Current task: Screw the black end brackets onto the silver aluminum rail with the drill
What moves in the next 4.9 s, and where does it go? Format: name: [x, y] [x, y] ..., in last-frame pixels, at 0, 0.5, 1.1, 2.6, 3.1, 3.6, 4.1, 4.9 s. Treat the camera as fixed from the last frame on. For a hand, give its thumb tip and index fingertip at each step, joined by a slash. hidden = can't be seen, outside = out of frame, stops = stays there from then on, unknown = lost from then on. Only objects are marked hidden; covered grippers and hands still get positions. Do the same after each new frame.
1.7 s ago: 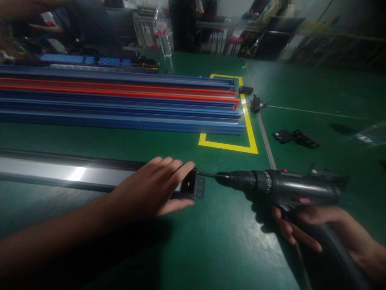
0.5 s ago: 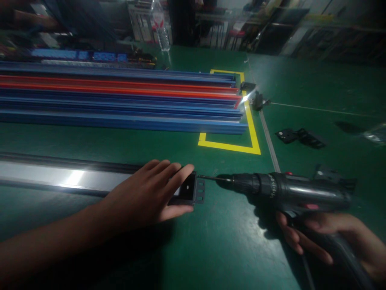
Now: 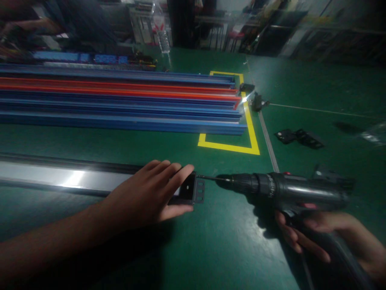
left hand: [187, 204]/[193, 171] [187, 205]/[192, 171] [186, 205]/[192, 170] outside [184, 159]/[176, 166] [175, 162]/[184, 158] [181, 160]/[178, 164] [180, 162]/[181, 161]
right hand: [306, 220]/[279, 219] [305, 220]/[281, 218] [305, 219]/[280, 218] [307, 224]/[282, 222] [310, 225]/[279, 222] [308, 227]/[284, 226] stops

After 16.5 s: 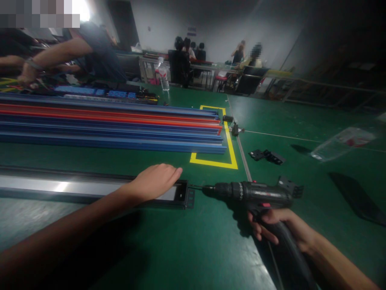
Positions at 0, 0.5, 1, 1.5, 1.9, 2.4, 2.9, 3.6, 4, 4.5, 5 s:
left hand: [179, 173]/[175, 177] [179, 172]/[174, 178] [179, 172]/[174, 178] [179, 172]/[174, 178] [178, 173]/[174, 178] [178, 173]/[175, 177] [176, 175]/[174, 178] [170, 178]/[176, 175] stops

